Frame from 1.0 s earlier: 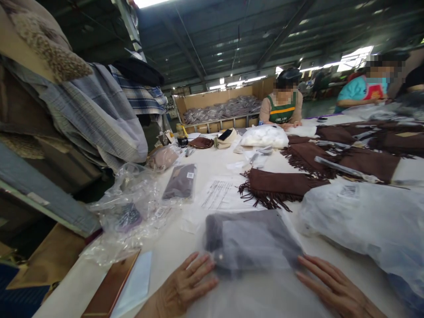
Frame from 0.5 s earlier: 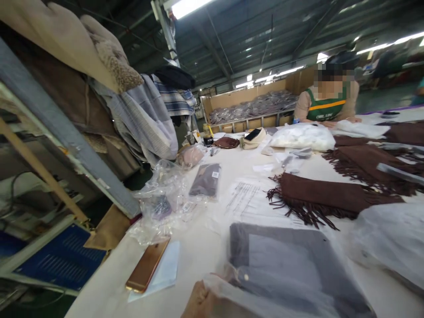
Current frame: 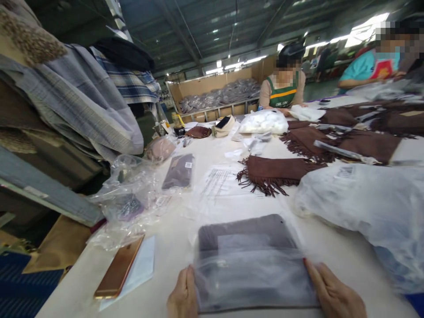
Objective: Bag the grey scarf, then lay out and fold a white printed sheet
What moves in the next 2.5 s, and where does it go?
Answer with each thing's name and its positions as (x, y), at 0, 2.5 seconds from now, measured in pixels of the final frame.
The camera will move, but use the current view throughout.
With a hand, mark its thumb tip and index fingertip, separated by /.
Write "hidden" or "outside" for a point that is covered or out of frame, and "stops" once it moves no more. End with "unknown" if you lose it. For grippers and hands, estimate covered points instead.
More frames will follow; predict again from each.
left hand: (188, 271)/(194, 276) (250, 262)/(250, 241)
right hand: (317, 277)/(301, 265) (314, 305)/outside

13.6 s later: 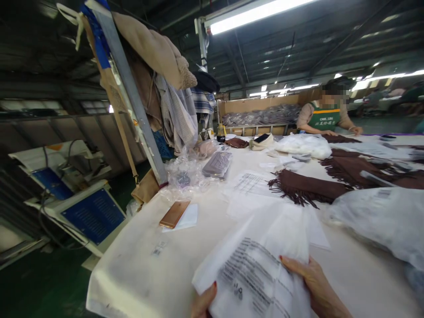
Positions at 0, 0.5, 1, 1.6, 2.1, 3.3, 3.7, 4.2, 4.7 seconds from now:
white printed plastic sheet: (258, 265) (232, 264) (239, 252) (263, 233) (288, 243) (285, 289) (290, 291) (289, 298) (290, 295)
right hand: (281, 257)/(279, 251) (288, 271)/(279, 268) (261, 235)/(244, 182) (277, 216)/(271, 213) (320, 209)/(305, 202) (320, 271)/(319, 268) (323, 274)/(321, 269) (323, 276)/(323, 271) (325, 275)/(322, 267)

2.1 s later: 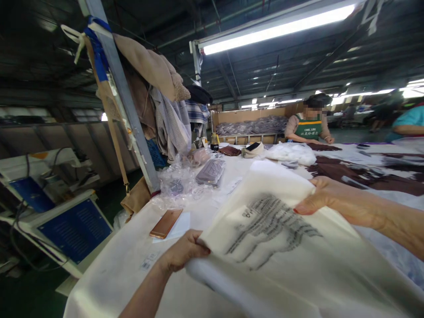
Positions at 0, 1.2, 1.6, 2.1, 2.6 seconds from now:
white printed plastic sheet: (275, 243) (277, 295) (282, 297) (281, 304) (282, 301)
left hand: (209, 255)/(214, 249) (258, 302)/(250, 266) (237, 272)/(233, 248) (218, 284)/(210, 275) (223, 268)/(221, 264)
right hand: (299, 208)/(288, 203) (309, 274)/(308, 271) (311, 276)/(310, 272) (312, 277)/(312, 273) (313, 276)/(311, 269)

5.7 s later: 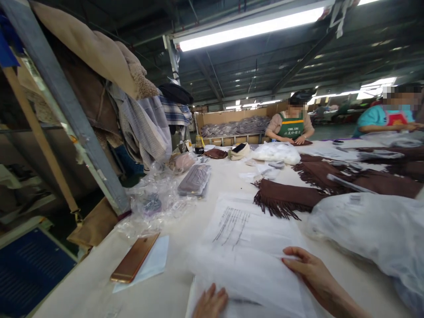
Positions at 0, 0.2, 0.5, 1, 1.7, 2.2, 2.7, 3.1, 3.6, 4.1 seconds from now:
white printed plastic sheet: (250, 278) (253, 288) outside outside outside outside outside outside outside outside
right hand: (282, 258)/(285, 253) (297, 272)/(300, 265) (320, 300)/(319, 290) (320, 313)/(318, 293) (324, 313)/(319, 298) (329, 306)/(326, 292) unknown

